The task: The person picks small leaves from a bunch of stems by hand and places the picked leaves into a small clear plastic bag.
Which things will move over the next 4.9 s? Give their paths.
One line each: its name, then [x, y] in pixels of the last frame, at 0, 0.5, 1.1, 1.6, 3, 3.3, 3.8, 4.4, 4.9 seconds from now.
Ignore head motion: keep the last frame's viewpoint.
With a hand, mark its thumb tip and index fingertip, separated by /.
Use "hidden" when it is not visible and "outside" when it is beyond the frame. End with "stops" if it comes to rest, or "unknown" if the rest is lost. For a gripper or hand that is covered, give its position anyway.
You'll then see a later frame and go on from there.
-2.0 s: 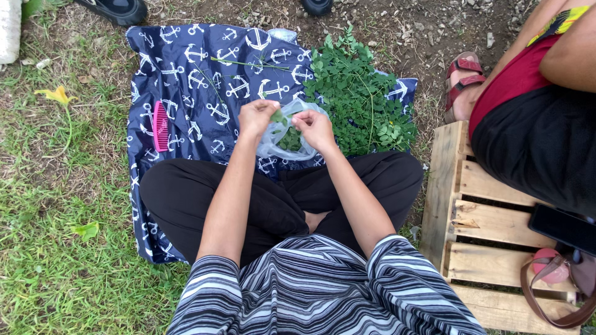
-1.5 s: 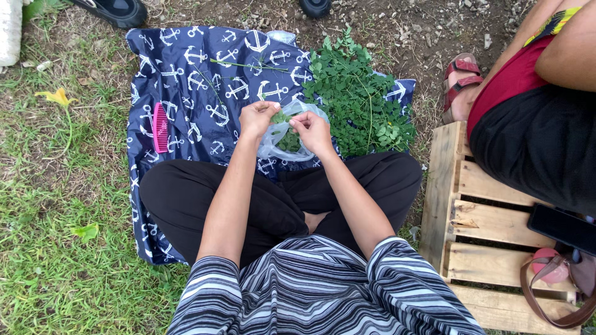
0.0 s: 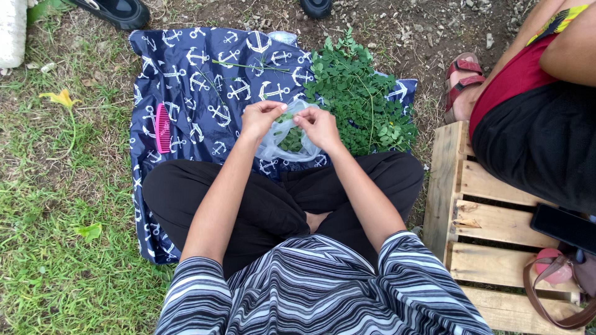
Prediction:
small thin sprig with a few green leaves: [287, 116] [290, 118] [287, 112] [291, 111] [275, 104] hidden hidden hidden hidden
leafy green sprig: hidden hidden hidden hidden hidden hidden [366, 42] [372, 31] [383, 46]
left hand: [284, 108]/[282, 106] [290, 111]/[289, 108] [275, 108]/[274, 107] [283, 106]/[281, 106] [261, 99]/[258, 99] [235, 76]/[229, 74] [364, 64]/[364, 50] [378, 57]/[375, 55] [388, 71]/[390, 69]
right hand: [295, 120]/[297, 117] [293, 120]/[294, 113] [304, 118]/[306, 116] [297, 107]/[299, 107] [303, 127]/[299, 119] [362, 97]/[369, 88] [384, 85]/[387, 73] [380, 89]/[386, 84] [382, 76]/[377, 76]

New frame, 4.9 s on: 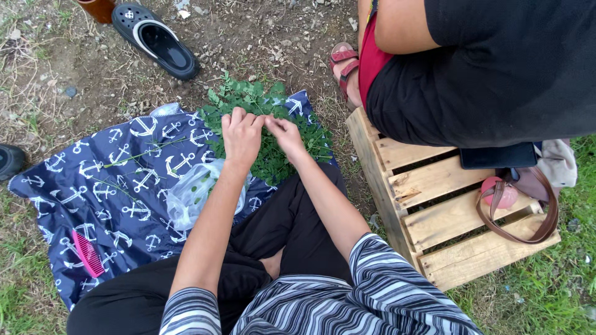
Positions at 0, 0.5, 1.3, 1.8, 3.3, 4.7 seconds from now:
leafy green sprig: [250, 99] [240, 91] [190, 210] [204, 203] [200, 203] [198, 204]
left hand: [261, 123]/[262, 121] [257, 129]/[255, 129] [173, 191]/[172, 188] [180, 196]/[178, 196] [174, 194]/[173, 194] [166, 195]/[165, 194]
right hand: [267, 121]/[264, 121] [257, 103]/[259, 103] [184, 197]/[185, 191] [212, 192]/[213, 189] [206, 199]/[204, 189] [210, 200]/[212, 194]

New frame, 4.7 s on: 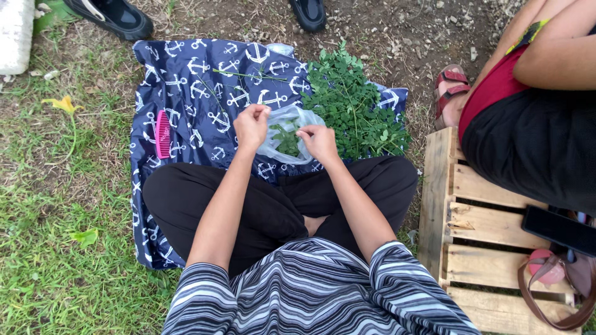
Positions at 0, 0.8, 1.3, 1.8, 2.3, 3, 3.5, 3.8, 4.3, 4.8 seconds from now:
left hand: [268, 109]/[266, 109] [290, 118]/[286, 119] [284, 119]/[278, 118] [273, 103]/[278, 110] [286, 116]/[286, 114] [283, 123]/[281, 123] [293, 123]/[289, 119] [290, 124]/[285, 122] stops
right hand: [297, 134]/[300, 130] [297, 122]/[298, 119] [297, 127]/[296, 126] [296, 124]/[294, 117] [293, 120]/[294, 118] [296, 124]/[294, 121] [295, 122]/[294, 121] [295, 119]/[295, 120] [292, 127]/[292, 121] [293, 128]/[296, 126]

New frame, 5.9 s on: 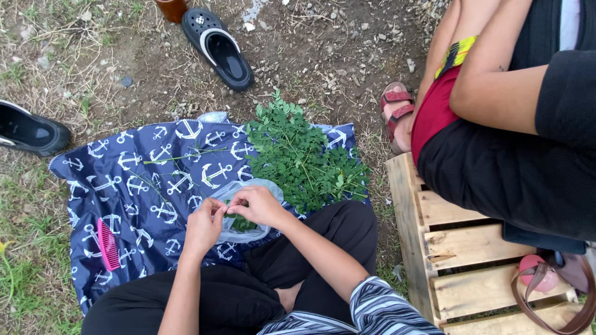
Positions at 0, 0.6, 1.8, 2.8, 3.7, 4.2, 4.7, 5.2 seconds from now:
leafy green sprig: [234, 213] [229, 211] [222, 205] [222, 204] [213, 201] [212, 202] [215, 203] [207, 193]
left hand: [224, 207]/[221, 206] [217, 202]/[219, 202] [196, 193]/[204, 196] [196, 194]/[205, 196] [184, 193]/[194, 194] [192, 191]/[201, 191] [196, 191]/[204, 192] [190, 188]/[198, 188]
right hand: [229, 211]/[232, 205] [229, 211]/[231, 207] [243, 200]/[245, 198] [245, 200]/[244, 196] [241, 201]/[242, 199] [224, 210]/[224, 206] [222, 219]/[226, 204] [240, 220]/[234, 205]

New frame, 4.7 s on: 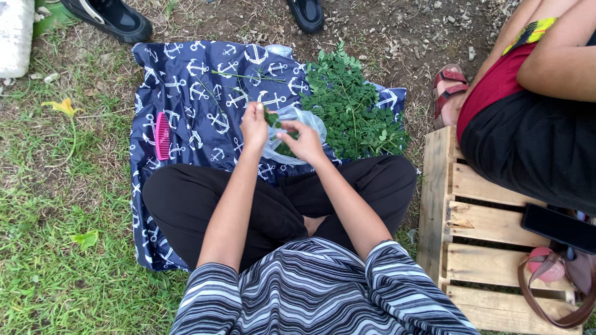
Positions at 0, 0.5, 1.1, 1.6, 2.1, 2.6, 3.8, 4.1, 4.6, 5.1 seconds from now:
leafy green sprig: [274, 120] [268, 110] [278, 117] [274, 118] [278, 121] [286, 116] [290, 131] [277, 133] [271, 127] [289, 136]
left hand: [260, 104]/[265, 109] [257, 99]/[262, 102] [270, 108]/[276, 109] [265, 111]/[269, 112] [267, 108]/[270, 106] [280, 113]/[281, 109] [290, 124]/[293, 123] [268, 120]/[268, 119] [254, 123]/[259, 124] [268, 110]/[271, 109]
right hand: [278, 135]/[283, 124] [290, 144]/[288, 130] [285, 123]/[287, 122] [285, 137]/[289, 127] [287, 130]/[290, 129] [286, 121]/[289, 120] [292, 132]/[293, 129] [284, 137]/[284, 133] [278, 132]/[277, 122] [291, 139]/[290, 139]

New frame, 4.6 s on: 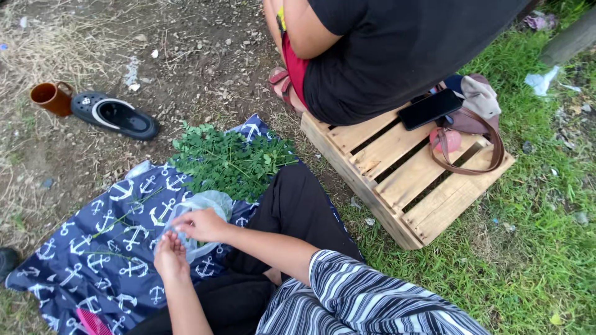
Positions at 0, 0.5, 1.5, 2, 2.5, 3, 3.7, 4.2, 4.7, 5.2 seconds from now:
leafy green sprig: [171, 228] [193, 221] [151, 170] hidden hidden hidden hidden hidden hidden hidden
branching green stem with many leaves: hidden hidden [227, 155] [212, 157] [186, 145] [176, 141] [161, 150] [164, 151] [217, 161] [210, 166]
left hand: [162, 234]/[169, 229] [165, 214]/[168, 211] [147, 230]/[146, 225] [160, 225]/[160, 221] [204, 189]/[201, 186] [217, 161]/[215, 159] [217, 173]/[212, 170] [212, 170]/[206, 165] [241, 170]/[234, 160] [231, 170]/[222, 162]
right hand: [180, 227]/[174, 220] [196, 222]/[195, 223] [166, 163]/[165, 160] [237, 167]/[241, 156] [223, 143]/[226, 140] [231, 164]/[227, 132] [226, 181]/[229, 175] [233, 179]/[237, 177] [237, 162]/[243, 158] [233, 166]/[235, 163]

